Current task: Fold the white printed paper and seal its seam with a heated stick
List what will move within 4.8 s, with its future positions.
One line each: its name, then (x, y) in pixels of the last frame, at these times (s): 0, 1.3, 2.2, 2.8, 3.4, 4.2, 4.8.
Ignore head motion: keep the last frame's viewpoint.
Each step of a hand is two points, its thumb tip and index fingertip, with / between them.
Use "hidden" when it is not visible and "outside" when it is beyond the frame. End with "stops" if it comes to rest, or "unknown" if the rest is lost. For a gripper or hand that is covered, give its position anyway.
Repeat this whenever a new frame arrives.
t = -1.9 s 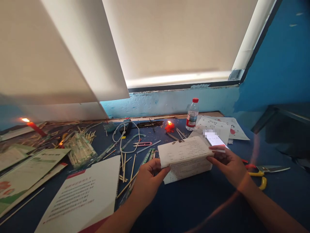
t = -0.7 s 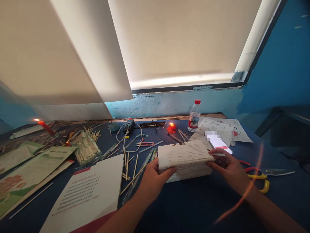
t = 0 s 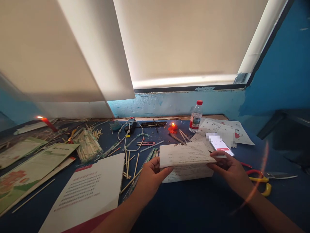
left hand: (175, 167)/(173, 157) (175, 168)/(174, 159) (170, 165)/(158, 155) (166, 158)/(161, 153) (168, 162)/(154, 153) (167, 179)/(161, 169) (167, 184)/(163, 177)
right hand: (208, 164)/(211, 157) (208, 169)/(209, 157) (210, 171)/(209, 159) (210, 169)/(209, 161) (209, 171)/(209, 162) (214, 159)/(208, 152) (210, 171)/(202, 159)

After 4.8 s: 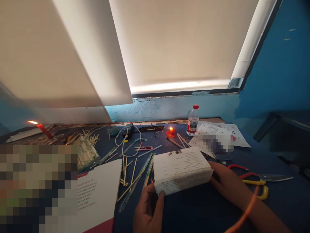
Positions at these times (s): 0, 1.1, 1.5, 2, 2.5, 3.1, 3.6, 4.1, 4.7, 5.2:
left hand: (164, 191)/(161, 184) (165, 188)/(164, 183) (167, 184)/(169, 178) (171, 188)/(173, 180) (172, 190)/(174, 181) (172, 189)/(174, 180) (169, 189)/(172, 181) (169, 190)/(171, 180) (166, 187)/(170, 181) (150, 188)/(157, 183)
right hand: (208, 175)/(200, 163) (212, 164)/(205, 161) (199, 177)/(193, 170) (200, 180)/(192, 172) (197, 184)/(188, 175) (197, 181)/(191, 176) (200, 180)/(192, 175) (202, 180)/(194, 176) (202, 179)/(194, 173) (213, 159)/(204, 155)

